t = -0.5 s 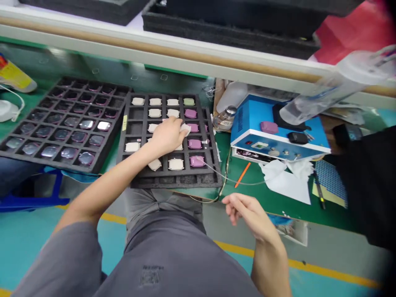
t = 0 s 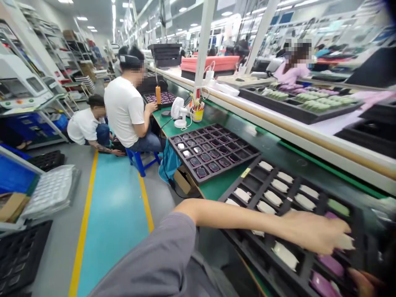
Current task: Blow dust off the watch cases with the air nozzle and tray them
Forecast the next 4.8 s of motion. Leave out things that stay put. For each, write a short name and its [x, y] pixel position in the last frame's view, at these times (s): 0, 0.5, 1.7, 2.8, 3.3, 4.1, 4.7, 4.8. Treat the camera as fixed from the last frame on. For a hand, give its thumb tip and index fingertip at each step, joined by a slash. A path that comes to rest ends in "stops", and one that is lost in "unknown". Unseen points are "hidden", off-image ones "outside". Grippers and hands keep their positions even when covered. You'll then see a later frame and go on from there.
cream watch case: [344, 242] [376, 248] outside [379, 226] outside outside stops
air nozzle with thin hose: [337, 296] [337, 296] hidden outside outside outside stops
left hand: [336, 249]/[352, 252] [385, 263]/[393, 264] outside outside/[379, 231] outside outside outside outside

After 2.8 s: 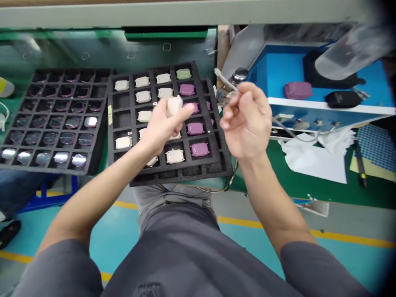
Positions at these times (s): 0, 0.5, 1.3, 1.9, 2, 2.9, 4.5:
cream watch case: [174, 106] [201, 103] [201, 102] [201, 102] [201, 102] [198, 100] [201, 115]
air nozzle with thin hose: [226, 83] [220, 96] [218, 109] [219, 109] [219, 110] [206, 114] hidden
left hand: [193, 107]/[179, 109] [206, 106]/[200, 98] [209, 108]/[203, 98] [210, 108]/[204, 98] [210, 109]/[205, 98] [205, 105]/[200, 96] [205, 123]/[202, 111]
right hand: [246, 97]/[234, 88] [231, 96]/[221, 89] [224, 102]/[219, 100] [224, 102]/[218, 100] [224, 102]/[219, 100] [220, 98]/[215, 97] unknown

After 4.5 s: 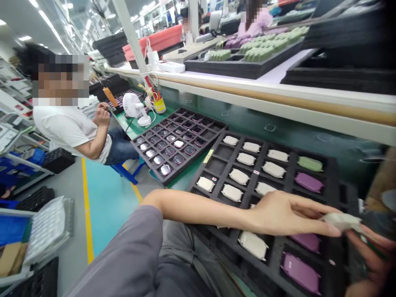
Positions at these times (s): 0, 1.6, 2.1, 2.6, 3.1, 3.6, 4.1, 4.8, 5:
cream watch case: [342, 221] [340, 220] [342, 221] [342, 217] [357, 203] [341, 203] [216, 159] [218, 154] [218, 154]
air nozzle with thin hose: hidden hidden hidden [372, 238] outside [388, 236] [360, 230] [361, 227] [354, 225]
left hand: [353, 241]/[341, 213] [352, 235]/[339, 211] [352, 236]/[339, 211] [359, 236]/[351, 215] [392, 227]/[358, 197] [327, 201]/[335, 182] [217, 157]/[225, 158] [229, 140]/[234, 137] [233, 138]/[237, 134]

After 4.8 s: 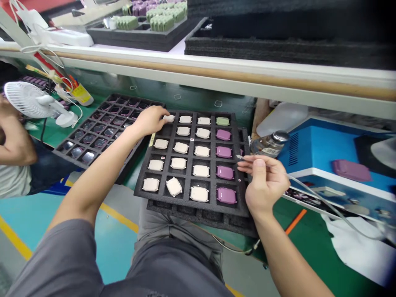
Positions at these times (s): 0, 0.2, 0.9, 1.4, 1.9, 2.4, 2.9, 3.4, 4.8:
cream watch case: [169, 119] [168, 118] [237, 150] [240, 150] [240, 149] [241, 150] [242, 147] stops
air nozzle with thin hose: [244, 158] [241, 159] [252, 156] [253, 155] [252, 154] [253, 155] [253, 152] [255, 150] [256, 150]
left hand: [166, 124]/[169, 121] [169, 121]/[172, 117] [242, 156]/[239, 150] [248, 157]/[242, 149] [249, 157]/[243, 149] [248, 158]/[244, 148] [249, 156]/[244, 146] [250, 154]/[242, 144] [249, 154]/[241, 143]
right hand: [259, 159]/[252, 160] [257, 158]/[252, 160] [266, 160]/[258, 157] [265, 159]/[257, 155] [265, 159]/[257, 154] [264, 158]/[257, 155] [264, 155]/[257, 152] [263, 153]/[256, 149] [263, 153]/[254, 149]

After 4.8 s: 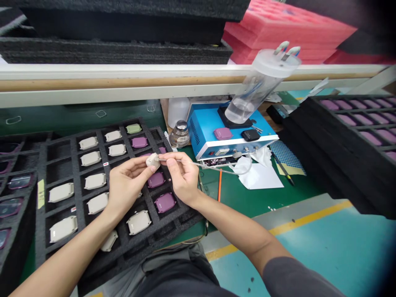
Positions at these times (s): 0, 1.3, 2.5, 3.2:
cream watch case: [61, 192] [61, 192] [60, 192] outside
cream watch case: [153, 161] [126, 160] [46, 180] outside
air nozzle with thin hose: [164, 160] [163, 167] [165, 149] [174, 177]
black foam tray of cream and purple cases: [110, 186] [110, 186] [110, 192] [72, 286]
left hand: [160, 166]/[153, 157] [115, 160]/[126, 149] [51, 215]/[61, 206] outside
right hand: [169, 161]/[163, 159] [173, 168]/[169, 168] [166, 157]/[166, 155] [159, 196]/[156, 188]

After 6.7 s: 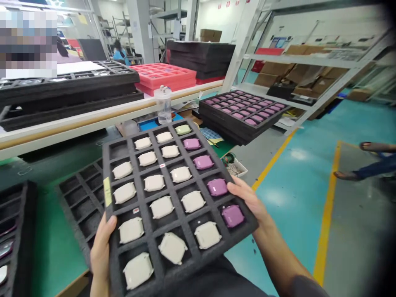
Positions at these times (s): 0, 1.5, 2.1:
mostly empty black foam tray: [90, 202] [90, 202] [53, 220]
black foam tray of dark watch screens: [14, 239] [14, 239] outside
left hand: [117, 212]/[115, 196] [62, 266]/[57, 257] outside

